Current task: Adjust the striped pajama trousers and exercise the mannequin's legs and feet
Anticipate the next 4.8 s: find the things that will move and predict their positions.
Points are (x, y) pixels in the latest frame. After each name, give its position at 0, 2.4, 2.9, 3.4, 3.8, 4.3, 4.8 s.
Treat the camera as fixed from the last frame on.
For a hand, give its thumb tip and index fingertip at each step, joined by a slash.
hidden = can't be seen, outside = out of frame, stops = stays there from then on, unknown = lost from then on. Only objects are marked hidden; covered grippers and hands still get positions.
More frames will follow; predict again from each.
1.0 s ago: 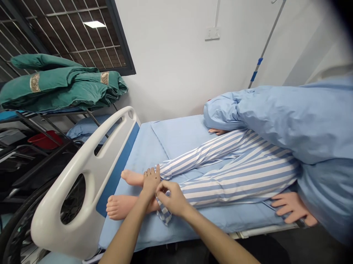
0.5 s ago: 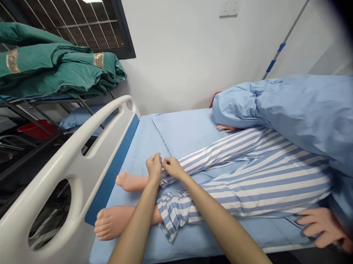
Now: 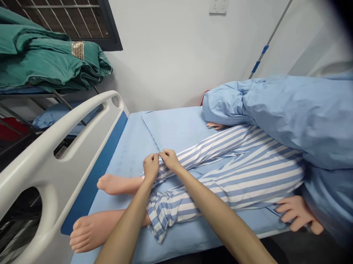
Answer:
blue and white striped pajama trousers: (237, 172) (224, 168) (227, 165) (229, 165) (227, 167) (239, 176) (235, 167)
right hand: (162, 152)/(166, 157) (226, 118)/(230, 125) unknown

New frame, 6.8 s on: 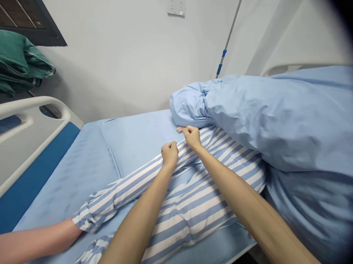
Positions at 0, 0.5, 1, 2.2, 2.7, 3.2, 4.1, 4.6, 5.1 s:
blue and white striped pajama trousers: (190, 187) (190, 196) (198, 199) (184, 195) (191, 189) (193, 187) (199, 201) (188, 211) (190, 236)
left hand: (176, 144)/(178, 151) (119, 171)/(122, 181) (94, 194)/(96, 204) (144, 156)/(147, 163) (162, 147)/(165, 152) (172, 147)/(170, 154) outside outside outside
right hand: (184, 131)/(187, 137) (170, 140)/(177, 147) (81, 181)/(94, 191) (158, 145)/(165, 149) (173, 140)/(180, 143) (189, 130)/(192, 135) outside (79, 261)/outside outside

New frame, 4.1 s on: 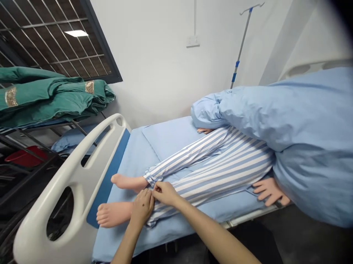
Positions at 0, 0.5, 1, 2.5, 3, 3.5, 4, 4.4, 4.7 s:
blue and white striped pajama trousers: (215, 167) (208, 169) (210, 174) (204, 172) (199, 178) (193, 173) (197, 171) (199, 173) (202, 172)
left hand: (153, 197)/(153, 201) (155, 188)/(156, 196) (152, 189)/(155, 194) (180, 172)/(180, 181) (185, 172)/(186, 182) (198, 166)/(201, 174) (208, 161)/(209, 169) (217, 161)/(220, 168) (218, 161)/(219, 169)
right hand: (154, 192)/(155, 193) (157, 185)/(159, 191) (147, 185)/(152, 192) (184, 166)/(187, 175) (199, 162)/(204, 170) (201, 161)/(204, 169) (216, 157)/(219, 166) (220, 154)/(222, 163) (228, 150)/(232, 159)

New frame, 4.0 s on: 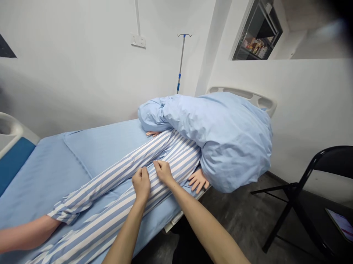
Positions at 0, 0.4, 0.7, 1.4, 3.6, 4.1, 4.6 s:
blue and white striped pajama trousers: (132, 183) (136, 185) (140, 182) (147, 181) (142, 185) (143, 184) (144, 182)
left hand: (145, 169)/(147, 177) (156, 166)/(159, 173) (157, 166)/(158, 174) (59, 225)/(60, 238) unknown
right hand: (155, 162)/(158, 170) (159, 158)/(161, 167) (166, 153)/(169, 161) (165, 158)/(170, 164) (55, 220)/(55, 223) (53, 221)/(56, 224) (50, 223)/(52, 227)

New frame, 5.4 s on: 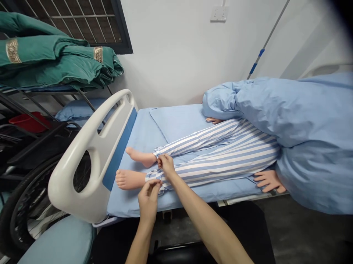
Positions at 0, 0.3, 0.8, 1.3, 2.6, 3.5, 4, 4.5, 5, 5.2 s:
blue and white striped pajama trousers: (221, 154) (218, 153) (216, 154) (219, 153) (219, 151) (217, 154) (214, 154) (214, 154) (213, 154) (215, 157)
left hand: (158, 183)/(158, 182) (161, 162)/(162, 163) (161, 163)/(162, 165) (162, 159)/(163, 166) (191, 155)/(191, 161) (209, 150)/(209, 156) (229, 149)/(230, 156) (236, 145)/(238, 150) (239, 148)/(240, 153) (241, 148)/(242, 154)
right hand: (160, 156)/(160, 160) (163, 157)/(165, 163) (161, 157)/(164, 165) (166, 155)/(167, 164) (205, 148)/(209, 156) (227, 147)/(231, 155) (236, 142)/(237, 150) (244, 141)/(245, 150) (244, 139)/(247, 146) (247, 139)/(252, 146)

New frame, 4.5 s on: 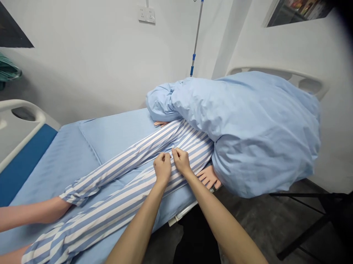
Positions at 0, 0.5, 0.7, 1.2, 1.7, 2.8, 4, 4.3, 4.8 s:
blue and white striped pajama trousers: (141, 176) (141, 176) (146, 177) (155, 172) (140, 180) (146, 176) (147, 171) (148, 172) (144, 175)
left hand: (167, 156)/(169, 161) (171, 158)/(172, 164) (172, 158)/(174, 164) (58, 214)/(59, 225) (52, 223)/(59, 229) (63, 211)/(64, 224) (93, 198)/(87, 213) (100, 186)/(98, 198) (118, 185)/(111, 199)
right hand: (173, 149)/(177, 158) (174, 146)/(178, 154) (178, 145)/(184, 151) (173, 150)/(182, 154) (64, 216)/(72, 215) (58, 205)/(66, 214) (105, 184)/(114, 191) (115, 178)/(121, 187) (128, 170)/(133, 178)

